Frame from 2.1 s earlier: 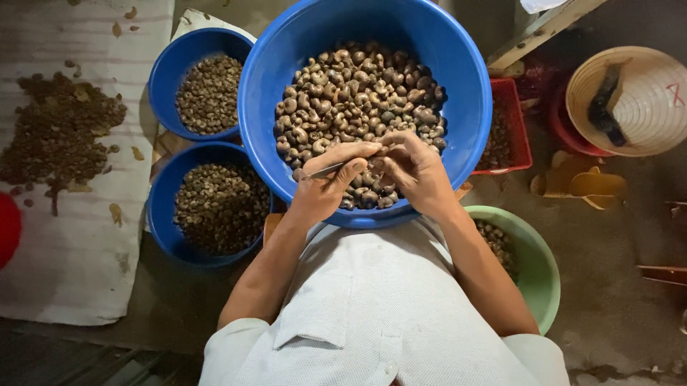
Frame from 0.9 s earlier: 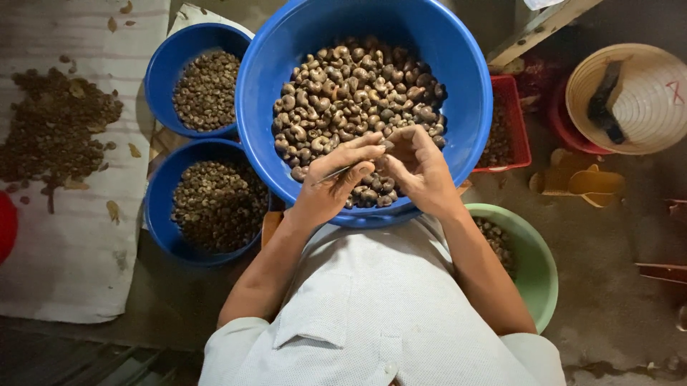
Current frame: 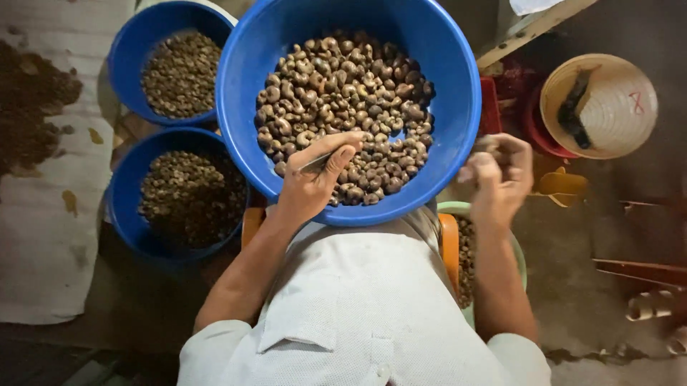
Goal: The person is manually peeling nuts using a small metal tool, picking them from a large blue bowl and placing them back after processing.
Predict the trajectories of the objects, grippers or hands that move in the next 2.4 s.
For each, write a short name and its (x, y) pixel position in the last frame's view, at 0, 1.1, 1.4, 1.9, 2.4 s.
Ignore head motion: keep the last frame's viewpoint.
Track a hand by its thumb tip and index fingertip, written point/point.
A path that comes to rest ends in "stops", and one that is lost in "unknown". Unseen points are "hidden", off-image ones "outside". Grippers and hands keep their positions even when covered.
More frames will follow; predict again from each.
right hand: (482, 148)/(491, 136) (411, 115)/(416, 95) (408, 111)/(413, 96) (370, 150)/(371, 127) (374, 153)/(376, 131)

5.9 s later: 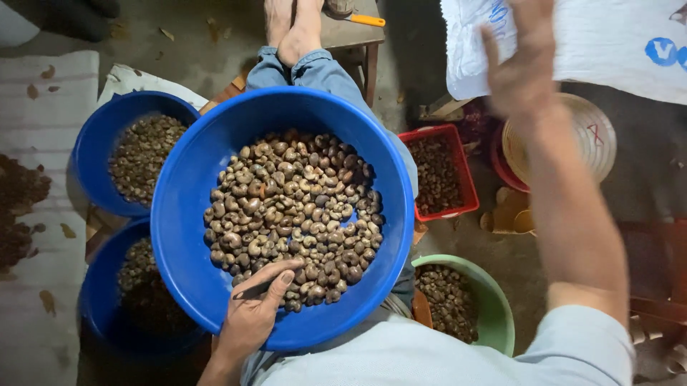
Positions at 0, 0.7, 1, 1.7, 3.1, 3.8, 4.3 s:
small metal peeling tool: (257, 289) (233, 288) (218, 278) (226, 268) (213, 278) (227, 280) (234, 279)
left hand: (289, 278)/(301, 267) (262, 267)/(275, 247) (251, 254)/(266, 235) (258, 246)/(268, 228) (243, 258)/(252, 237) (260, 252)/(273, 234) (266, 254)/(279, 238)
right hand: (484, 27)/outside (330, 213)/(321, 197) (340, 214)/(336, 194) (341, 199)/(339, 195) (290, 246)/(273, 225) (460, 224)/(476, 214) (464, 272)/(473, 255)

